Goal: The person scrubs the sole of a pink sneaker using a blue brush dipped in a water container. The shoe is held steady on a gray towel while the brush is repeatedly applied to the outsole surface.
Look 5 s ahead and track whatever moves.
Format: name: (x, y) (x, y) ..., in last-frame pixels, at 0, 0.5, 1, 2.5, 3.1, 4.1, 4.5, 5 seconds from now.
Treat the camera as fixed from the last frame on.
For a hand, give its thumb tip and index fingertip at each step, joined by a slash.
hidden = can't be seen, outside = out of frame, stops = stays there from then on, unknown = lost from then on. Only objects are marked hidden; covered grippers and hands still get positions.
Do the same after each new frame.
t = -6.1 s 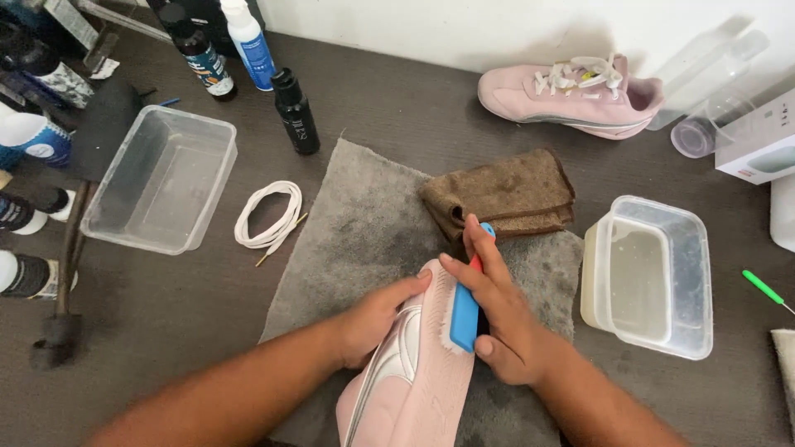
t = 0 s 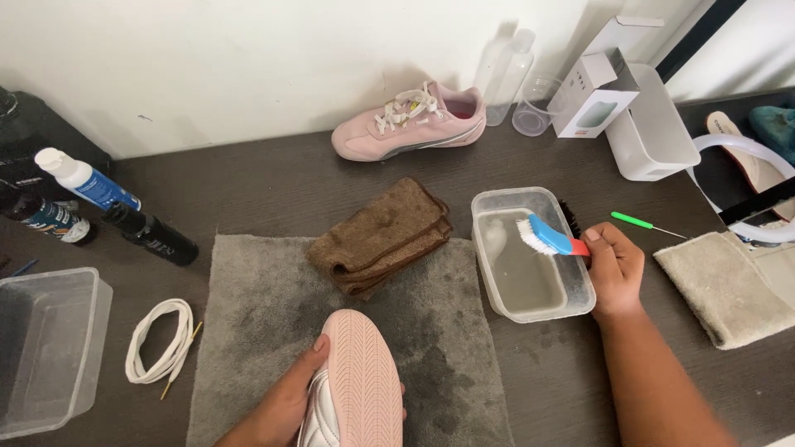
right hand: (592, 233)/(582, 251) (590, 236)/(587, 257) (591, 236)/(587, 258) (591, 235)/(582, 255) (591, 236)/(585, 256) (590, 234)/(592, 260) (594, 237)/(594, 264) (594, 239)/(587, 263)

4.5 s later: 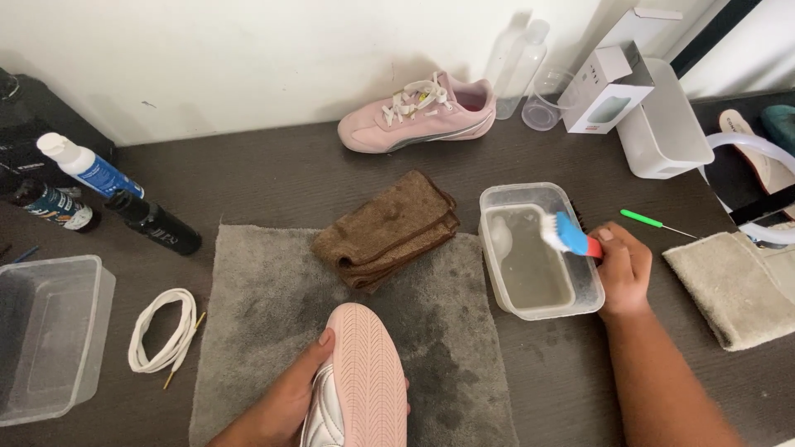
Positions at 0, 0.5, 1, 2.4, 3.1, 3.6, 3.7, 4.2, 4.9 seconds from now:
blue and red scrub brush: (584, 245) (583, 248) (582, 248) (584, 249) (596, 247) (589, 247) (597, 246) (594, 248) (604, 247)
left hand: (328, 328)/(396, 359) (328, 330)/(396, 361) (330, 330)/(395, 359) (329, 328)/(394, 358) (333, 333)/(382, 349) (333, 332)/(387, 351) (333, 331)/(388, 350) (332, 332)/(383, 348) (329, 330)/(397, 365)

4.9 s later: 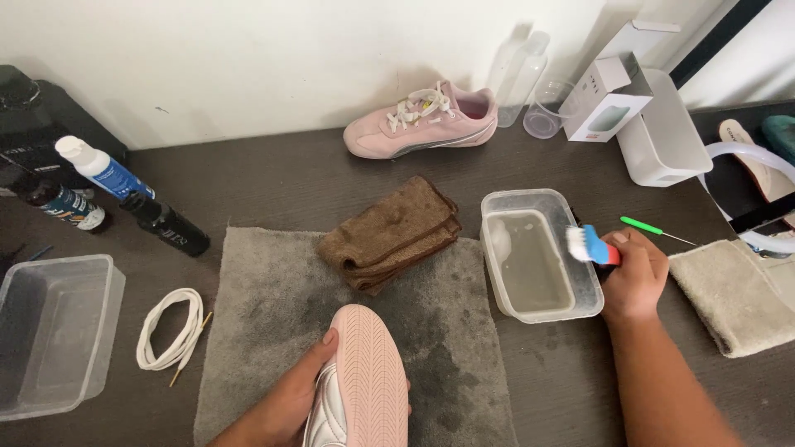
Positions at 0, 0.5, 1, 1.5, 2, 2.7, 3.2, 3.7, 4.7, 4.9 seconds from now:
pink sneaker without laces: (363, 400) (363, 401) (364, 401) (364, 402) (364, 403) (360, 425) (360, 436) (360, 446) outside outside
blue and red scrub brush: (604, 252) (587, 253) (587, 253) (590, 255) (593, 255) (604, 260) (610, 267) (664, 347) outside (393, 397)
left hand: (334, 330)/(400, 366) (334, 329)/(399, 364) (334, 330)/(397, 361) (335, 332)/(397, 362) (336, 334)/(385, 350) (333, 335)/(381, 350) (335, 336)/(383, 358) (333, 334)/(387, 356) (333, 352)/(389, 378) (335, 351)/(390, 371)
right hand: (616, 241)/(606, 261) (606, 240)/(625, 267) (608, 242)/(614, 265) (608, 243)/(614, 265) (611, 243)/(613, 265) (624, 242)/(629, 275) (624, 247)/(643, 288) (687, 335)/(665, 323) (341, 418)/(387, 399) (363, 361)/(398, 363)

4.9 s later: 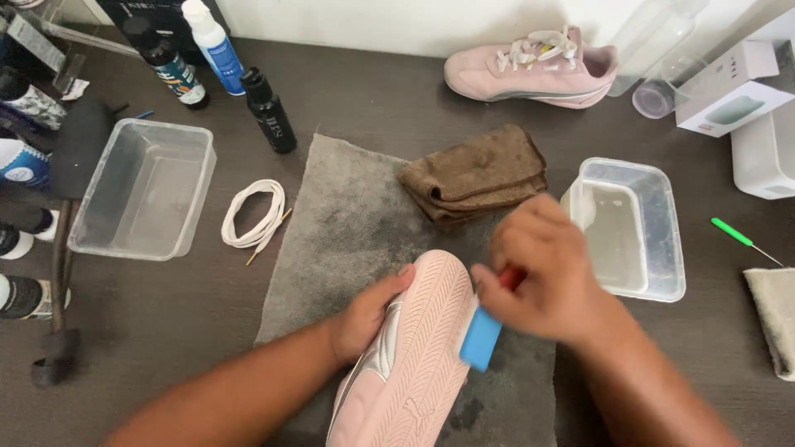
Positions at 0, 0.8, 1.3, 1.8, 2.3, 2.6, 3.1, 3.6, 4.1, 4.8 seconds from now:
blue and red scrub brush: (491, 313) (486, 362) (493, 365) (500, 307) (480, 404) (481, 378) (496, 355) (506, 327) (487, 405) (473, 388)
left hand: (411, 268)/(455, 301) (416, 281)/(453, 308) (414, 284)/(453, 300) (415, 283)/(458, 312) (415, 290)/(443, 308) (414, 290)/(440, 312) (409, 289)/(446, 309) (403, 285)/(441, 311) (410, 289)/(454, 312) (416, 286)/(457, 311)
right hand: (469, 273)/(500, 284) (465, 309)/(491, 323) (479, 300)/(496, 312) (491, 269)/(508, 286) (460, 337)/(489, 347) (467, 318)/(489, 326) (484, 297)/(501, 311) (499, 286)/(516, 299) (460, 353)/(490, 360) (452, 335)/(478, 340)

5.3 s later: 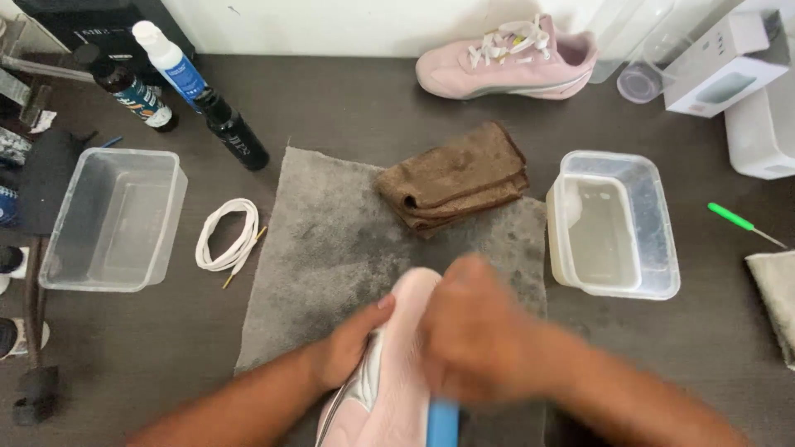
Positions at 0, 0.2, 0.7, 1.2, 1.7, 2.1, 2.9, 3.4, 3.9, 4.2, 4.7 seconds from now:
blue and red scrub brush: (443, 406) (445, 353) (434, 432) (454, 332) (450, 316) (432, 357) (428, 396) (437, 369) (458, 305) (457, 302) (438, 360)
left hand: (391, 295)/(439, 310) (394, 301)/(436, 326) (392, 304)/(423, 324) (394, 302)/(430, 323) (396, 303)/(439, 321) (401, 302)/(443, 327) (401, 304)/(441, 331) (395, 301)/(437, 325) (391, 300)/(440, 316) stops
right hand: (427, 345)/(444, 341) (434, 306)/(459, 317) (408, 363)/(440, 363) (437, 286)/(465, 301) (429, 280)/(457, 292) (410, 326)/(434, 329) (398, 351)/(433, 342) (420, 328)/(439, 322) (443, 273)/(459, 283) (444, 268)/(474, 286) (432, 320)/(455, 315)

